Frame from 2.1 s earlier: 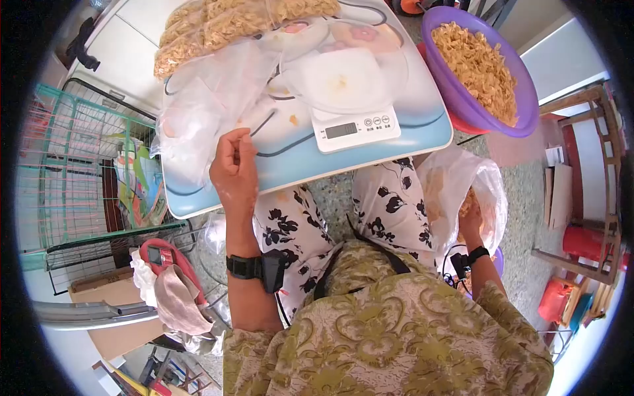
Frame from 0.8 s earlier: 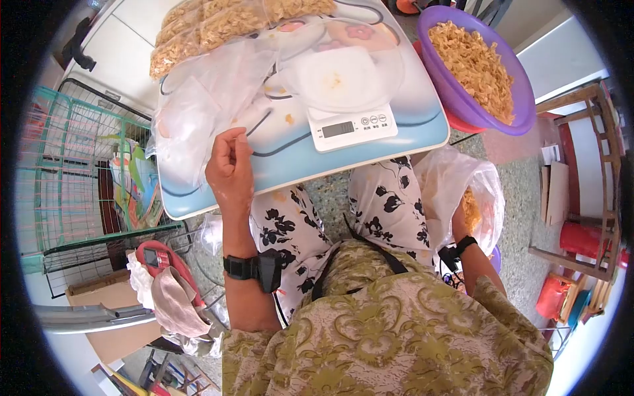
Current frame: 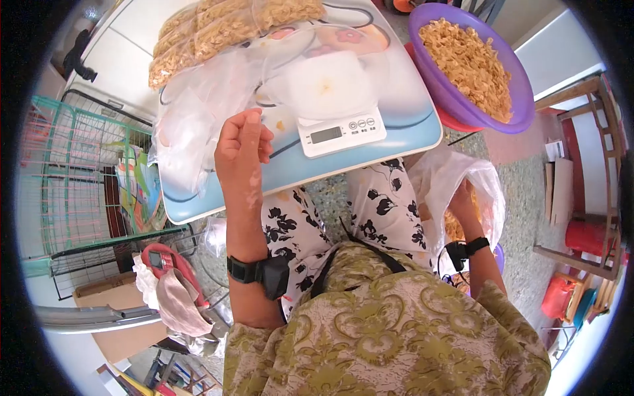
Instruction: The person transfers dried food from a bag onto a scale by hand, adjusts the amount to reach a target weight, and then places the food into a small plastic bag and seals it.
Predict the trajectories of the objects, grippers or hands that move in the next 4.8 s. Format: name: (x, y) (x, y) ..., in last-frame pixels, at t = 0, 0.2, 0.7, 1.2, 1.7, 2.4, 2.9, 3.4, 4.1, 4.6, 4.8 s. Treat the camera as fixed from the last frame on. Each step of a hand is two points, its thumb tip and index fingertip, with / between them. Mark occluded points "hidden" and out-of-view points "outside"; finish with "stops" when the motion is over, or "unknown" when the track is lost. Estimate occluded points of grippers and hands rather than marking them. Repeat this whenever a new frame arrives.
large handful of dried yellow strips: hidden hidden hidden hidden hidden hidden hidden hidden (466, 193) (481, 198) (488, 201)
left hand: (254, 113)/(260, 112) (263, 103)/(268, 109) (272, 103)/(278, 111) (274, 104)/(280, 107) (269, 106)/(275, 106) (267, 134)/(277, 159) (438, 231)/(454, 211) (445, 223)/(451, 218) (436, 200)/(445, 186) (407, 188)/(413, 172) (367, 160)/(369, 167)
right hand: (441, 190)/(455, 167) (438, 201)/(443, 179) (430, 187)/(432, 171) (435, 191)/(435, 176) (437, 199)/(440, 178) (457, 214)/(459, 190) (464, 166)/(466, 151) (453, 180)/(458, 161) (461, 203)/(462, 184) (487, 196)/(485, 180) (496, 197)/(491, 182)

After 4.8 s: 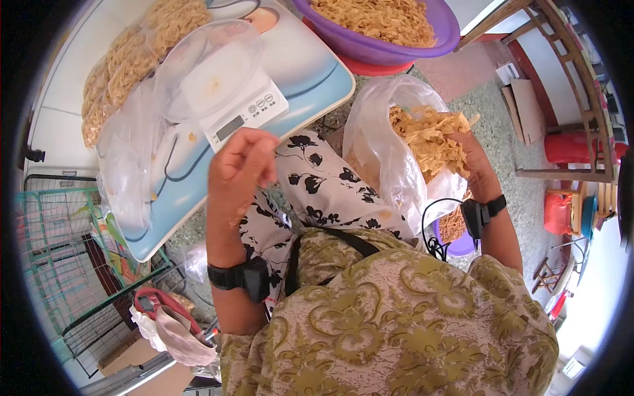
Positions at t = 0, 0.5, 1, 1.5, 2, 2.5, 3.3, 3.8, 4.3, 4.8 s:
large handful of dried yellow strips: (438, 137) (458, 133) (469, 106) (419, 14) outside (195, 67) (207, 72) stops
left hand: (265, 138)/(274, 144) (171, 143)/(189, 157) (166, 145)/(183, 159) (164, 141)/(179, 148) (163, 126)/(180, 133) (169, 112)/(183, 124) (161, 118)/(172, 127) (154, 130)/(167, 134) (171, 132)/(181, 134) (175, 131)/(181, 134)
right hand: (444, 129)/(434, 115) (475, 123)/(454, 112) (493, 98)/(466, 84) outside outside (201, 65)/(177, 47) (198, 60)/(158, 44) outside (306, 50)/(293, 50) (293, 60)/(286, 53)

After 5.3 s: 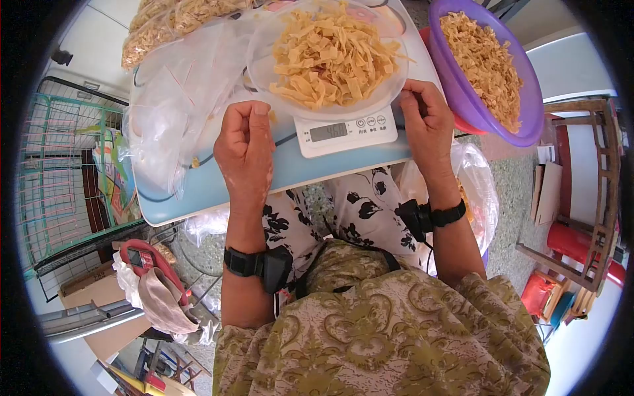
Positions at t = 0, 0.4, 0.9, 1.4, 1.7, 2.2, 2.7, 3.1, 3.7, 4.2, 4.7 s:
small pinch of dried yellow strips: hidden hidden hidden hidden hidden hidden hidden hidden (451, 189) (466, 198) (502, 153)
right hand: (407, 93)/(403, 85) (406, 95)/(402, 87) (445, 117)/(437, 111) (439, 187)/(436, 181) (427, 176)/(429, 164) (433, 182)/(431, 173) (434, 185)/(434, 179) (442, 188)/(442, 180) (450, 193)/(450, 195) (473, 194)/(469, 192) (516, 158)/(500, 142)

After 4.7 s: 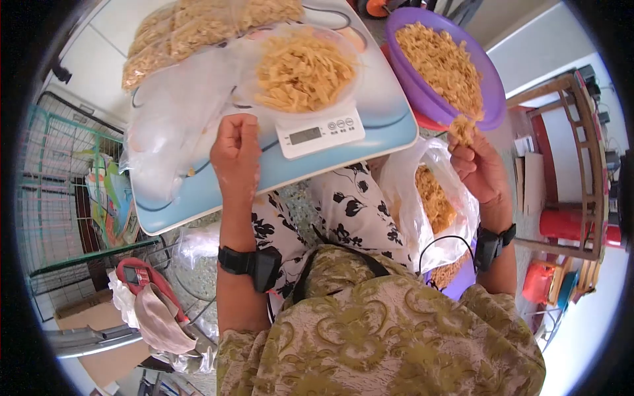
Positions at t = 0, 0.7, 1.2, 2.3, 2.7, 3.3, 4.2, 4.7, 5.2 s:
right hand: (475, 130)/(459, 121) (309, 46)/(302, 24) (383, 89)/(377, 82) (384, 94)/(378, 89) unknown

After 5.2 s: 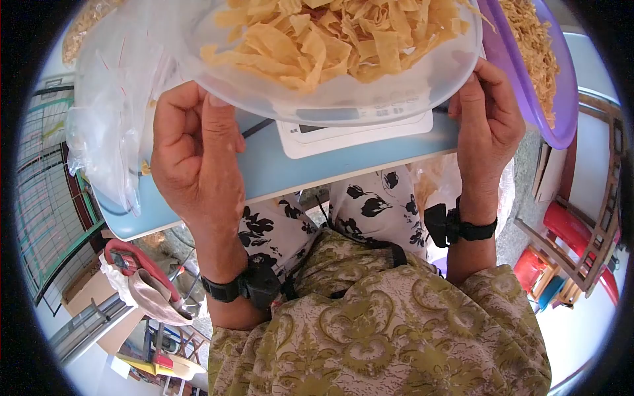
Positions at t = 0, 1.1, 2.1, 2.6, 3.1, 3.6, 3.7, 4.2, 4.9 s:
right hand: (468, 72)/(461, 57) (470, 72)/(462, 55) (469, 72)/(463, 56) (469, 72)/(463, 56) (467, 73)/(461, 57) (456, 68)/(451, 55) (454, 68)/(447, 56) (450, 66)/(445, 55) (473, 70)/(465, 56)

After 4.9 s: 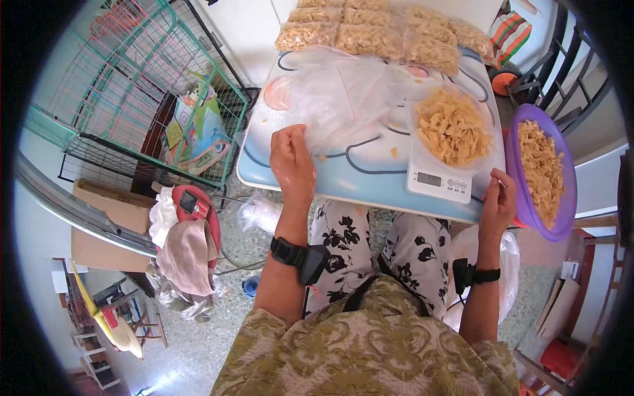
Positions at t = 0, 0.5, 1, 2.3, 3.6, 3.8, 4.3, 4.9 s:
small clear zip bag: (327, 111) (331, 108) (330, 109) (327, 107) (292, 119) (296, 126) (354, 183) (370, 191)
left hand: (299, 129)/(304, 130) (307, 130)/(306, 129) (310, 131)/(309, 130) (323, 137)/(317, 129) (239, 119)/(248, 113) (224, 129)/(237, 124) (290, 138)/(300, 144) (331, 155)/(339, 164)
right hand: (496, 178)/(494, 172) outside/(353, 395) outside/(292, 395) outside (340, 187)/(340, 168) (349, 172)/(367, 130) (392, 206)/(370, 168) (416, 191)/(408, 182)

